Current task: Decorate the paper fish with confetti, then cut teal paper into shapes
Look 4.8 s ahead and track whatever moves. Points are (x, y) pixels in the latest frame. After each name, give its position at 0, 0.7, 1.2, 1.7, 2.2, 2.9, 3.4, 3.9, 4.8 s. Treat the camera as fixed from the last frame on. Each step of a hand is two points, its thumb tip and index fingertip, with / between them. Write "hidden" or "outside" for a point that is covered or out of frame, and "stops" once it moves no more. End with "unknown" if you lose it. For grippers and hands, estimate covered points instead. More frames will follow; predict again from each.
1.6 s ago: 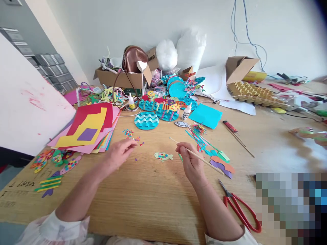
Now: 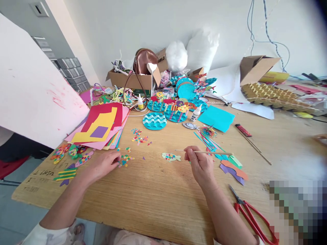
thin wooden stick: (204, 152) (192, 160) (180, 165) (185, 164) (184, 165) (175, 166) (175, 166) (174, 165) (190, 150)
left hand: (117, 161)/(118, 164) (151, 154)/(151, 153) (169, 154)/(167, 153) (172, 154)/(172, 153) (159, 157)/(163, 159) (163, 164)/(168, 162) (160, 160)/(166, 160) (158, 159)/(165, 160) (157, 159)/(164, 159)
right hand: (188, 150)/(185, 159) (182, 151)/(181, 151) (172, 156)/(170, 155) (177, 155)/(174, 154) (178, 157)/(174, 157) (175, 157)/(170, 158) (175, 157)/(169, 158) (175, 157)/(169, 157) (181, 152)/(180, 162)

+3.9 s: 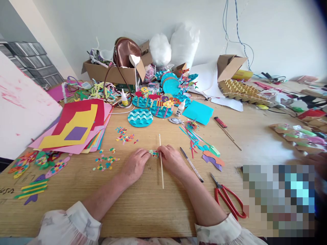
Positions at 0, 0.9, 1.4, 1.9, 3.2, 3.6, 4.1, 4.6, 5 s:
thin wooden stick: (161, 161) (176, 145) (175, 145) (175, 145) (176, 145) (176, 143) (177, 144) (178, 144) (185, 141)
right hand: (162, 153)/(157, 154) (167, 148)/(166, 158) (166, 148)/(166, 158) (166, 149)/(166, 158) (167, 148)/(167, 158) (168, 146)/(167, 157) (170, 146)/(169, 157) (169, 146)/(168, 157) (175, 143)/(172, 153)

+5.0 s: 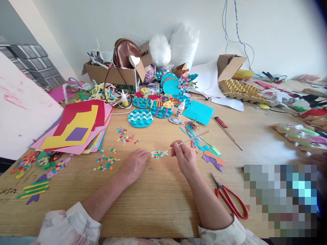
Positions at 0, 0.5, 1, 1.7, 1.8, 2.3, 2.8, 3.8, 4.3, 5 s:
thin wooden stick: (185, 142) (189, 142) (190, 142) (188, 143) (188, 143) (190, 147) (170, 157) (178, 154) (170, 158) (168, 158)
left hand: (145, 157)/(152, 155) (111, 155)/(115, 156) (115, 158)/(115, 160) (115, 158)/(114, 161) (115, 158)/(114, 161) (116, 153)/(114, 156) (152, 151)/(151, 151) (152, 151)/(155, 153) (148, 158)/(154, 157) (147, 158)/(154, 157)
right hand: (175, 144)/(172, 153) (175, 145)/(171, 153) (176, 144)/(173, 153) (176, 145)/(173, 156) (176, 144)/(173, 155) (175, 145)/(169, 147) (162, 152)/(159, 151) (170, 150)/(167, 148) (167, 154)/(163, 155) (166, 155)/(162, 155)

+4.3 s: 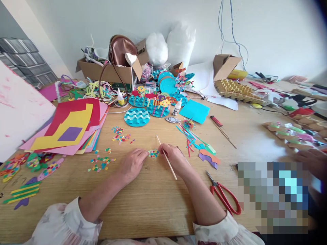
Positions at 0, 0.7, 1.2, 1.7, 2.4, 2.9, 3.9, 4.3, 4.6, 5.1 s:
thin wooden stick: (166, 157) (164, 157) (171, 152) (173, 143) stops
right hand: (163, 153)/(159, 154) (163, 154)/(158, 154) (167, 146)/(162, 145) (165, 146)/(165, 155) stops

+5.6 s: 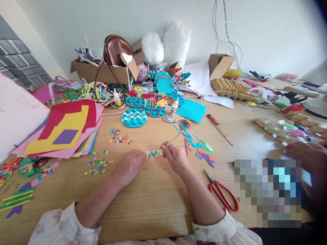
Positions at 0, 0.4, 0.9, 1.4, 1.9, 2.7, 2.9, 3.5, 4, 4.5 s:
thin wooden stick: (170, 143) (170, 142) (181, 146) (162, 147) (185, 138) (177, 146) stops
left hand: (142, 158)/(148, 157) (142, 158)/(148, 157) (141, 158)/(148, 157) (139, 155)/(146, 155) (137, 155)/(144, 153) (138, 153)/(144, 150) (137, 154)/(143, 151) (137, 154)/(144, 152) (137, 155)/(145, 152) (139, 150)/(143, 146)
right hand: (162, 146)/(162, 154) (163, 145)/(163, 155) (168, 143)/(162, 144) (163, 145)/(157, 138) (188, 144)/(184, 135) (166, 151)/(161, 148) (166, 151)/(160, 150) (166, 151)/(162, 152) (165, 151)/(161, 152) (163, 152)/(158, 156)

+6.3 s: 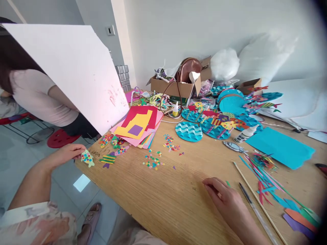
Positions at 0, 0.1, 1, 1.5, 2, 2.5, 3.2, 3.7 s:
pale green paper fish with confetti dots: (87, 158) (88, 157) (93, 151) (90, 151) (88, 151) (87, 152) hidden hidden
right hand: (207, 186)/(203, 187) (207, 185)/(202, 186) (204, 185)/(200, 188) (202, 186)/(199, 189) (202, 186)/(199, 189) (203, 185)/(199, 188) (232, 208)/(224, 210) (275, 230)/(264, 229)

